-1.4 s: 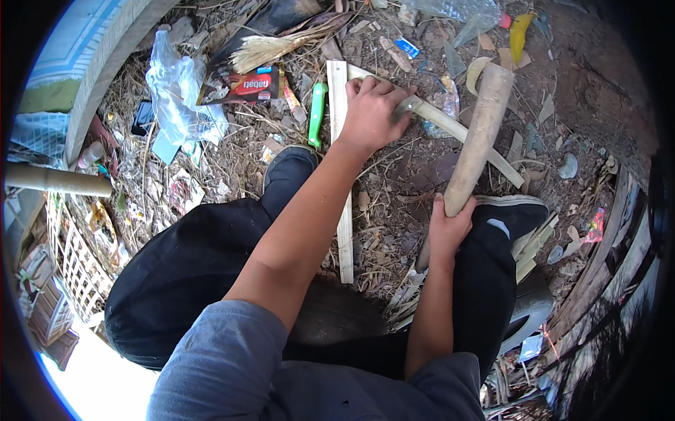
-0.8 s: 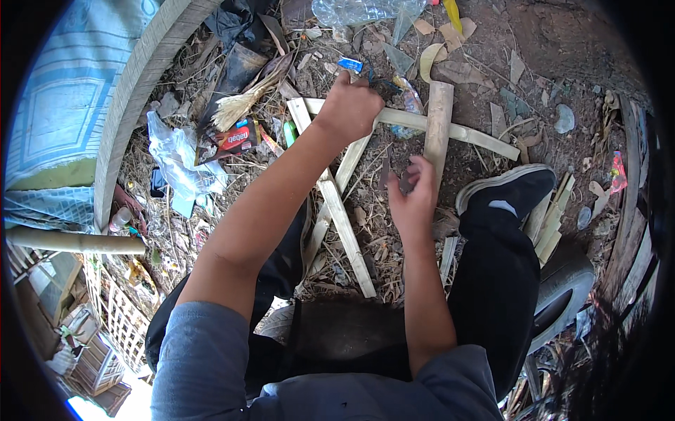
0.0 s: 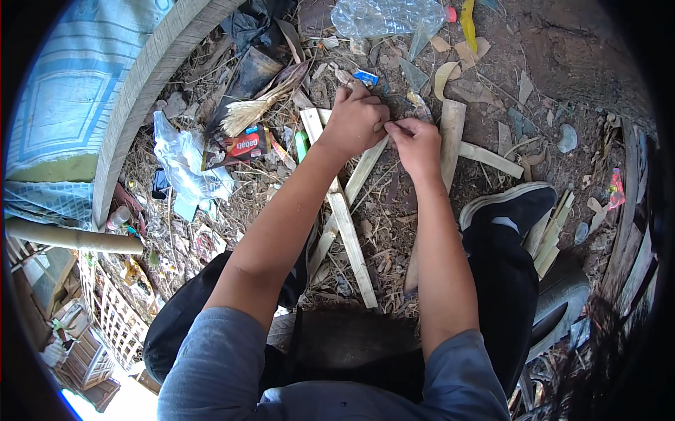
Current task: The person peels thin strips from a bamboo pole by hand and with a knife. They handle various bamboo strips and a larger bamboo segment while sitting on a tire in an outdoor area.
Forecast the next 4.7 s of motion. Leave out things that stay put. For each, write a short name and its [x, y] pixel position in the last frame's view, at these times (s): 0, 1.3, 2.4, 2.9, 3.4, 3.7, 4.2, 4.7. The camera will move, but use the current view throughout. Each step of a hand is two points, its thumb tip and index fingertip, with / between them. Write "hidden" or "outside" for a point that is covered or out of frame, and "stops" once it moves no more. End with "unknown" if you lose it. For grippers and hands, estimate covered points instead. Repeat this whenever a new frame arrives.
thick wooden stick: [446, 168] [446, 168] [437, 182] [446, 173] [414, 169] [427, 164] stops
frame of joined bamboo strips: [377, 147] [378, 134] [373, 132] stops
left hand: [379, 132]/[381, 123] [386, 142]/[380, 123] stops
right hand: [387, 126]/[392, 126] [384, 123]/[386, 129] [429, 190]/[453, 184] [411, 220]/[430, 215] [405, 221]/[422, 210] [415, 225]/[433, 214] [416, 224]/[435, 214] [424, 219]/[443, 199]

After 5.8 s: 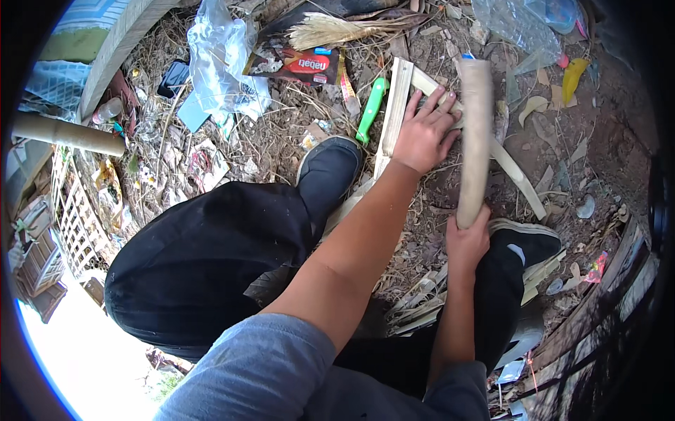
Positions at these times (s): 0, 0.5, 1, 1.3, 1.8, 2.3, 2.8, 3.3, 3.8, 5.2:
thick wooden stick: [475, 163] [490, 166] [517, 166] [496, 155] [491, 160] [507, 163] [497, 151] [485, 160] [506, 145] [514, 143]
right hand: [457, 217]/[482, 206] [466, 217]/[491, 208] [478, 216]/[506, 207] [478, 207]/[506, 197] [473, 211]/[499, 197] [473, 214]/[499, 199] [481, 208]/[509, 199] [474, 210]/[498, 194] [483, 199]/[508, 187] [473, 190]/[498, 177]

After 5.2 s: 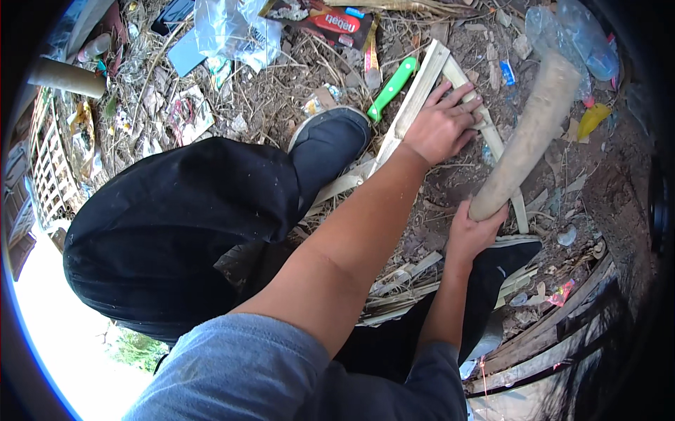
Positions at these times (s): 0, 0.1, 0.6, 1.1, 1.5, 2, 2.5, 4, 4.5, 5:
thick wooden stick: [519, 158] [486, 148] [531, 171] [497, 160] [494, 169] [467, 162] [519, 250] outside outside outside
frame of joined bamboo strips: [483, 122] [483, 122] [483, 122] [483, 122] [503, 137] [495, 132] [580, 228] outside hidden [96, 397]
left hand: [472, 134]/[475, 122] [467, 133]/[470, 120] [473, 141]/[476, 127] [468, 137]/[472, 123] [468, 129]/[480, 104] [456, 135]/[470, 88] [477, 187]/[495, 136] [300, 418]/[265, 400] [167, 420]/[152, 370] [64, 331]/[81, 300]
right hand: [467, 193]/[496, 186] [467, 197]/[496, 190] [475, 200]/[508, 199] [464, 203]/[496, 200] [453, 207]/[486, 205] [430, 200]/[461, 197] [466, 245]/[487, 252] outside/[484, 414] unknown

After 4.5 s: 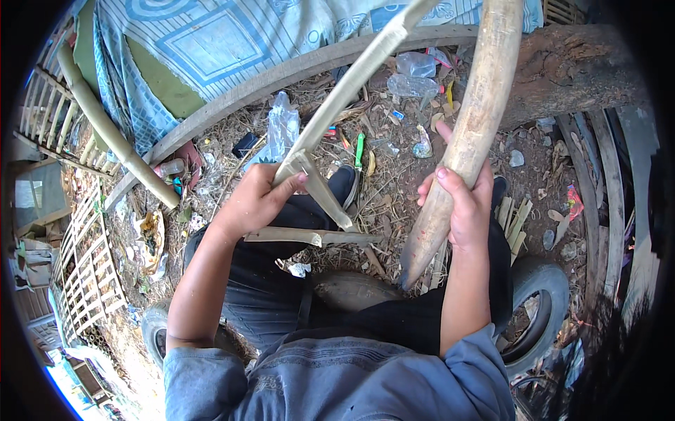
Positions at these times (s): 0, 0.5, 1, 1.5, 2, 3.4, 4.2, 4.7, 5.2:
thick wooden stick: [467, 147] [505, 207] [476, 216] [474, 182] [486, 194] [466, 130] [433, 155] [418, 162] [420, 165]
frame of joined bamboo strips: [307, 168] [245, 186] [334, 173] [377, 227] [383, 242] [441, 115] [415, 138] [415, 130] [415, 130]
left hand: [304, 177]/[293, 188] [230, 180]/[247, 182] [335, 167]/[324, 176] [375, 235]/[362, 226] [380, 246]/[369, 235] [433, 133]/[419, 108] [409, 158]/[404, 139] [403, 179]/[409, 165] [406, 181]/[409, 165]
right hand: [439, 170]/[455, 127] [473, 237]/[492, 203] [434, 260]/[453, 238] [383, 231]/[424, 197] [397, 250]/[413, 223] [446, 119]/[464, 119] [418, 152]/[429, 156] [414, 187]/[429, 178] [423, 189]/[437, 176]

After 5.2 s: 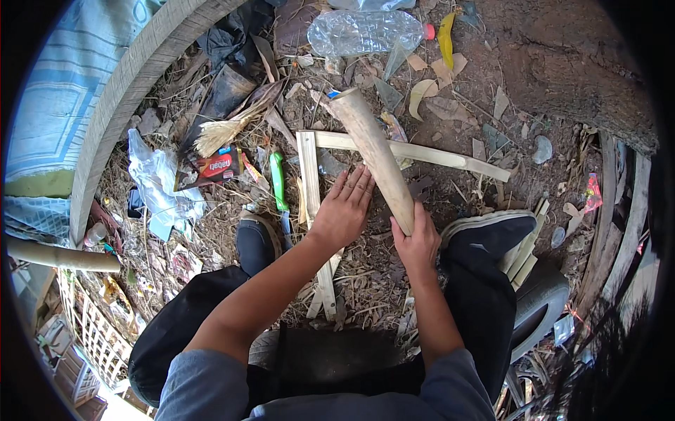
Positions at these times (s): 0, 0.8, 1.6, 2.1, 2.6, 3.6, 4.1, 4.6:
thick wooden stick: [388, 179] [404, 211] [386, 198] [388, 197] [392, 174] [377, 189] [383, 184] [391, 162]
left hand: [365, 210]/[370, 179] [367, 227]/[370, 197] [372, 246]/[366, 203] [376, 241]/[370, 193] [377, 241]/[371, 189] [373, 245]/[366, 194] [370, 248]/[366, 197] unknown
right hand: [394, 221]/[417, 201] [445, 210]/[444, 184] [438, 197]/[438, 170] [442, 193]/[440, 170] [440, 189]/[439, 162] [440, 182]/[445, 161] [438, 183]/[444, 162] [445, 181]/[450, 160]

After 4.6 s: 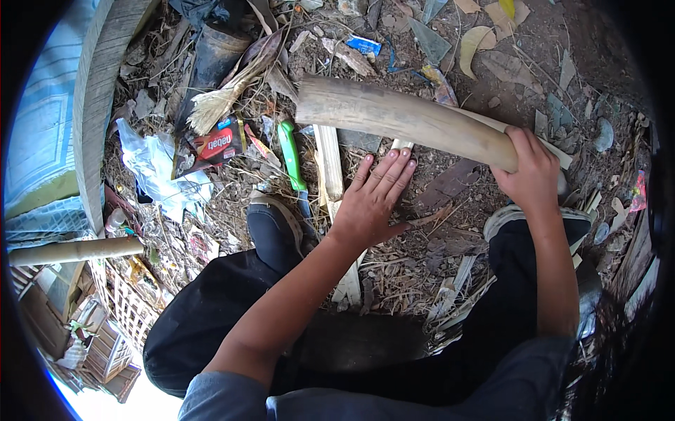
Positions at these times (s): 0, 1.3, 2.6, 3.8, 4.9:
thick wooden stick: [430, 124] [456, 90] [430, 189] stops
frame of joined bamboo strips: [402, 144] [402, 144] [402, 144] [386, 127] [387, 151]
right hand: [498, 156]/[507, 130] [515, 160]/[533, 135] [383, 246]/[408, 238] [341, 273]/[359, 265] [393, 254]/[419, 251]

